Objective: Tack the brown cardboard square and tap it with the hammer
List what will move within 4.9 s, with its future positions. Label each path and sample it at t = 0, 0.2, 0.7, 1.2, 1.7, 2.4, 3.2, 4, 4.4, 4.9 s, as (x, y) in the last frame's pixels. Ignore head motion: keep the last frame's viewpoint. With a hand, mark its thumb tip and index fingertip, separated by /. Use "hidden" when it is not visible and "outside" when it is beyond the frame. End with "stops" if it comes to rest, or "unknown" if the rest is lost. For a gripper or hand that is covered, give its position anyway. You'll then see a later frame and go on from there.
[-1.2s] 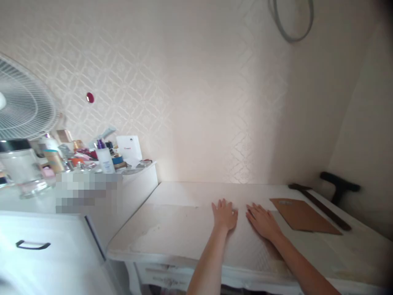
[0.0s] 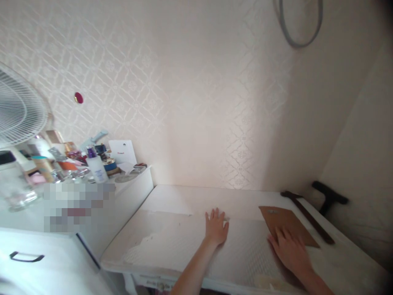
brown cardboard square: (287, 226) (256, 221) (191, 218) (194, 216) stops
left hand: (228, 222)/(224, 213) (219, 222)/(218, 212) (175, 216)/(177, 208) (182, 207)/(184, 207) (183, 200)/(184, 201) (183, 208)/(184, 208) (186, 207)/(187, 207) (185, 199)/(186, 197) (187, 206)/(187, 206) (187, 198)/(188, 199)
right hand: (271, 237)/(277, 229) (239, 235)/(244, 224) (186, 233)/(184, 219) (200, 217)/(203, 206) stops

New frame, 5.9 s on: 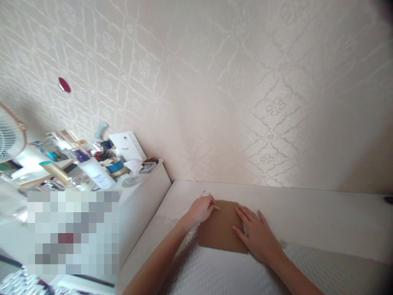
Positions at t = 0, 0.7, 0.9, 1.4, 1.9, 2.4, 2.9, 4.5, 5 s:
brown cardboard square: (222, 226) (223, 226) (222, 226) (222, 226) (222, 225) (223, 226) (222, 226) (191, 224) (167, 220)
small metal tack: hidden hidden hidden (219, 208) (219, 208) (217, 202) (208, 194) hidden hidden
left hand: (214, 207)/(215, 207) (203, 194)/(204, 193) (214, 207)/(215, 205) (211, 196)/(211, 198) (212, 200)/(214, 199) (217, 202)/(217, 204) (207, 196)/(209, 193) (195, 246)/(191, 225) (175, 230)/(169, 220)

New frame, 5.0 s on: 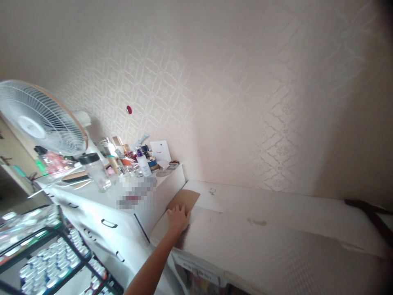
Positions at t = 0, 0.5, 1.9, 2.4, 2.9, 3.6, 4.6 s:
dark claw hammer: (376, 220) (297, 210) (199, 201) stops
left hand: (188, 212)/(184, 206) (190, 211)/(186, 204) (188, 210)/(187, 205) (188, 208)/(187, 204) (237, 212)/(231, 203) (241, 218)/(235, 208) (241, 218)/(236, 209)

